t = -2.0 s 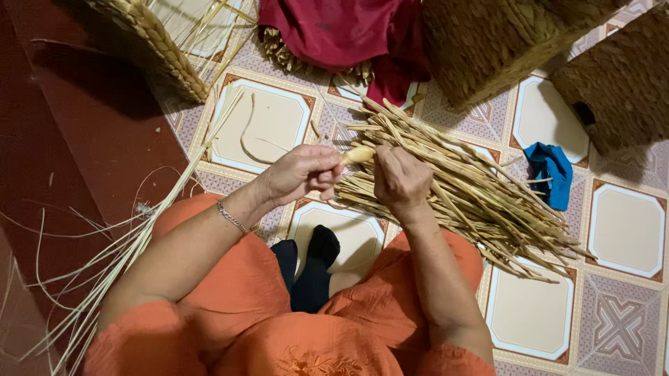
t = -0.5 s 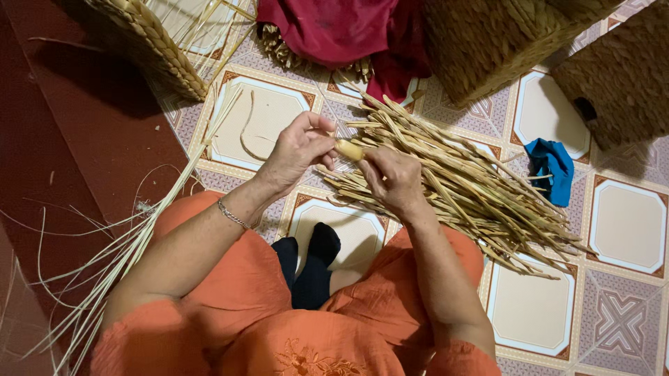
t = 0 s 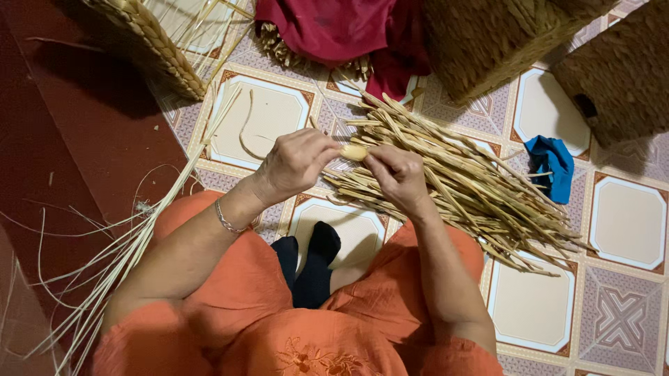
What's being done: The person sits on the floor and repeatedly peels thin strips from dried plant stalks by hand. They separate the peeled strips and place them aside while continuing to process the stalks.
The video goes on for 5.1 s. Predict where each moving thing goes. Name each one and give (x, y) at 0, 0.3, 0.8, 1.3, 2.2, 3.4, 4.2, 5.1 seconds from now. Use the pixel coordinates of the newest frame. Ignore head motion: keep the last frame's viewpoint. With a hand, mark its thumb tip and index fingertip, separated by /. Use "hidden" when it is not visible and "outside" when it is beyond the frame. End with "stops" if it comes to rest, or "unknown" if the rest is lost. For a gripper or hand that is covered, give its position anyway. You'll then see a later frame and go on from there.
left hand: (338, 152)/(334, 148) (346, 166)/(345, 166) (361, 176)/(367, 148) (353, 163)/(353, 158) (333, 142)/(346, 112) (332, 147)/(330, 131) (342, 148)/(336, 143) (356, 168)/(361, 147)
right hand: (368, 158)/(364, 154) (367, 157)/(366, 154) (369, 158)/(368, 151) (363, 162)/(361, 156) (368, 161)/(371, 135) (363, 152)/(364, 142) (362, 151)/(363, 148) (366, 152)/(365, 154)

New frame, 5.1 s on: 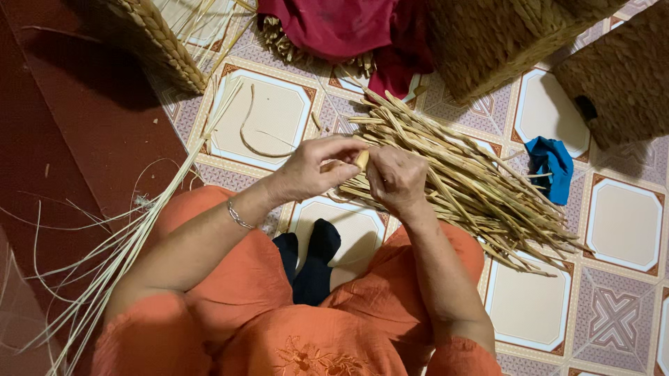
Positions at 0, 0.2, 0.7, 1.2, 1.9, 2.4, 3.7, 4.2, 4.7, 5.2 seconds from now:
dried plant stalk: (362, 160) (360, 161) (354, 145) (384, 125) (447, 112) (432, 142) (405, 169) (409, 179) (412, 180) (410, 175)
left hand: (357, 169)/(362, 147) (360, 168)/(365, 149) (343, 141)/(353, 139) (344, 149)/(354, 140) (376, 152)/(381, 129) (385, 133)/(388, 125) (389, 163)/(389, 152) (397, 187)/(395, 181) (405, 190)/(416, 165) (406, 177)/(407, 171)
right hand: (367, 152)/(366, 155) (366, 154)/(366, 153) (364, 142)/(372, 138) (433, 108)/(391, 96) (445, 112)/(441, 104) (470, 162)/(478, 147) (420, 179)/(417, 178) (423, 171)/(421, 174) (422, 172)/(424, 170) (418, 173)/(420, 178)

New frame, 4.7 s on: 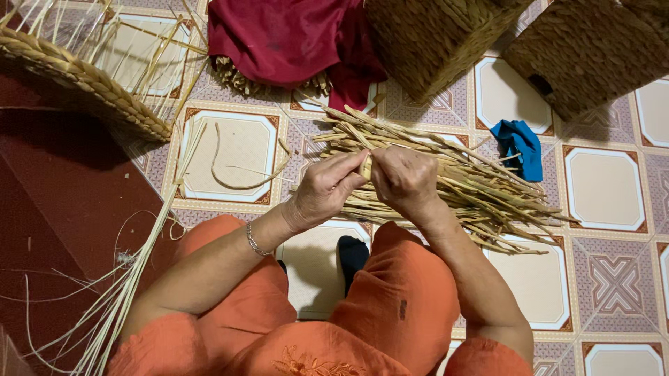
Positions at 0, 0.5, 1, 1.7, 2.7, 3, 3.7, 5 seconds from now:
dried plant stalk: (367, 167) (364, 163) (383, 106) (442, 119) (465, 164) (469, 180) (399, 167) hidden
left hand: (363, 178)/(367, 152) (362, 165)/(360, 160) (345, 138)/(353, 128) (332, 177)/(346, 168) (346, 215)/(355, 212) (362, 233)/(369, 229) (337, 170)/(329, 178) (331, 156)/(334, 150)
right hand: (375, 157)/(374, 154) (370, 158)/(372, 163) (388, 142)/(376, 140) (547, 84)/(528, 80) (578, 114)/(567, 109) (548, 130)/(547, 127) (337, 180)/(340, 174) (402, 171)/(395, 170)

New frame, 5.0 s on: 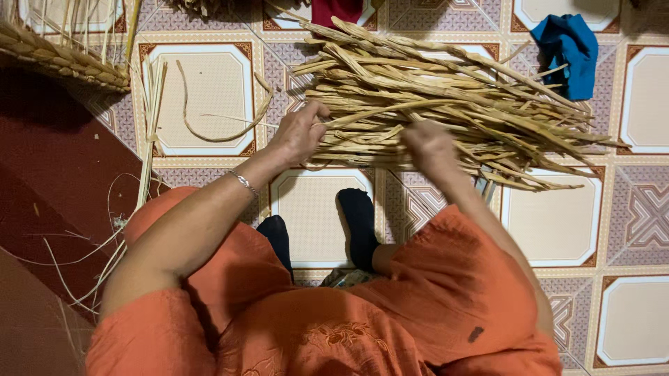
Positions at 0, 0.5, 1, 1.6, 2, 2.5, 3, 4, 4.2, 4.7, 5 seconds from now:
dried plant stalk: (418, 104) (415, 104) (410, 109) (369, 137) (318, 152) (315, 139) (342, 161) (347, 139) (338, 146) (328, 159) (326, 151)
left hand: (322, 124)/(326, 115) (324, 120)/(325, 111) (324, 123)/(327, 112) (309, 128)/(310, 123) (152, 104)/(169, 105) (221, 142)/(214, 130) (252, 144)/(256, 121) (284, 147)/(289, 144) (283, 152)/(278, 143) (269, 157)/(266, 153) (299, 160)/(297, 183)
right hand: (413, 134)/(404, 133) (376, 141)/(373, 134) (375, 137)/(372, 130) (346, 142)/(347, 133) (342, 149)/(338, 144) (348, 143)/(341, 119) (358, 154)/(359, 169) (361, 139)/(361, 127) (351, 145)/(345, 135) (346, 159)/(343, 163) (342, 140)/(344, 145)

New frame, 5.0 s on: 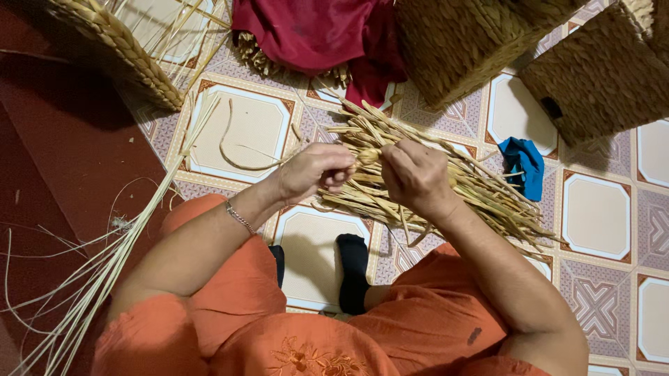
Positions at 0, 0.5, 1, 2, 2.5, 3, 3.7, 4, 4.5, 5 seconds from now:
left hand: (352, 158)/(346, 175) (348, 150)/(349, 145) (348, 164)/(349, 161) (362, 177)/(363, 157) (357, 162)/(355, 159) (291, 118)/(307, 105) (328, 142)/(333, 126) (333, 150)/(343, 135) (327, 147)/(334, 135) (326, 156)/(338, 143)
right hand: (382, 151)/(383, 154) (384, 157)/(384, 171) (380, 168)/(377, 182) (372, 162)/(377, 164) (368, 161)/(370, 166) (391, 159)/(383, 163) (386, 161)/(376, 169) (378, 177)/(372, 188) (385, 167)/(377, 172) (381, 173)/(376, 183)

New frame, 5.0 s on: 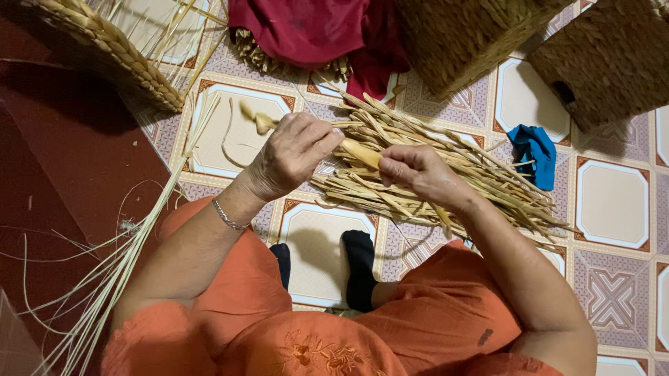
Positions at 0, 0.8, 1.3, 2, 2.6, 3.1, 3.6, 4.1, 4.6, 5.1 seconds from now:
dried plant stalk: (363, 154) (362, 148) (364, 160) (363, 161) (360, 156) (357, 156) (352, 149) (368, 139) (359, 151) (359, 158)
left hand: (325, 149)/(336, 134) (343, 148)/(341, 131) (351, 162)/(351, 168) (361, 166)/(366, 154) (353, 156)/(356, 152) (355, 161)/(358, 152) (346, 149)/(350, 149) (302, 118)/(297, 110) (327, 148)/(341, 123) (328, 146)/(336, 136)
right hand: (383, 163)/(378, 174) (376, 155)/(375, 156) (374, 156)/(371, 163) (371, 157)/(375, 159) (367, 157)/(372, 162) (365, 151)/(365, 155) (358, 158)/(357, 154) (397, 157)/(393, 159) (385, 161)/(381, 171) (379, 170)/(373, 184)

